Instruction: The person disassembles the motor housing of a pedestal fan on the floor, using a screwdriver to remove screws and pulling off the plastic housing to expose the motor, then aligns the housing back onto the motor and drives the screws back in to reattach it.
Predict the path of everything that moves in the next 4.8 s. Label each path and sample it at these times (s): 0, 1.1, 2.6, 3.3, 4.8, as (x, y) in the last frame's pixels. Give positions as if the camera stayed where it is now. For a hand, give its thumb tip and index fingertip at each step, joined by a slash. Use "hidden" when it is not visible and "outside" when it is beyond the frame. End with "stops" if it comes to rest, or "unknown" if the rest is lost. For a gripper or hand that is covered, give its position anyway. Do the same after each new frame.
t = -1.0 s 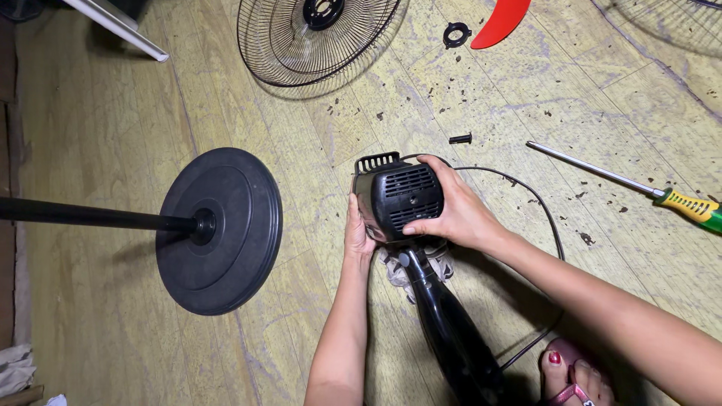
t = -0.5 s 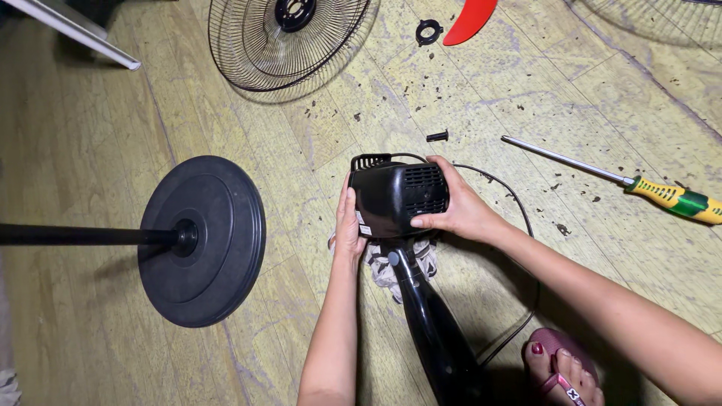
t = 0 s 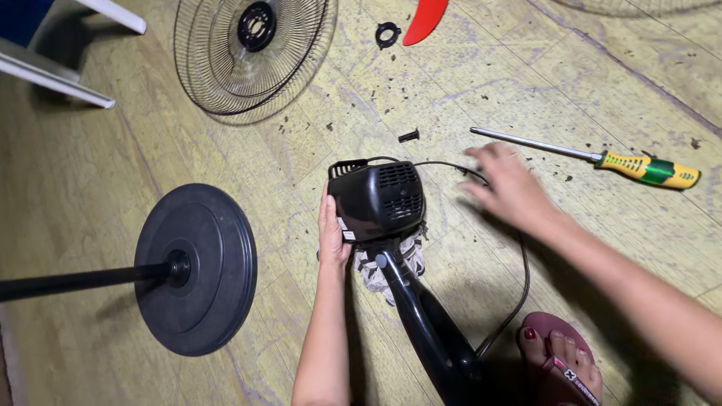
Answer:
black fan motor housing with neck: (378, 201) (381, 199) (354, 183) stops
screwdriver with yellow and green handle: (589, 157) (439, 178) (511, 149) (505, 158) (486, 130)
left hand: (330, 197)/(333, 180) (387, 204)/(336, 170) (356, 186)/(314, 150) stops
right hand: (461, 188)/(469, 153) (410, 209)/(411, 163) (499, 171)/(437, 145) (482, 177)/(425, 153) (445, 151)/(440, 144)

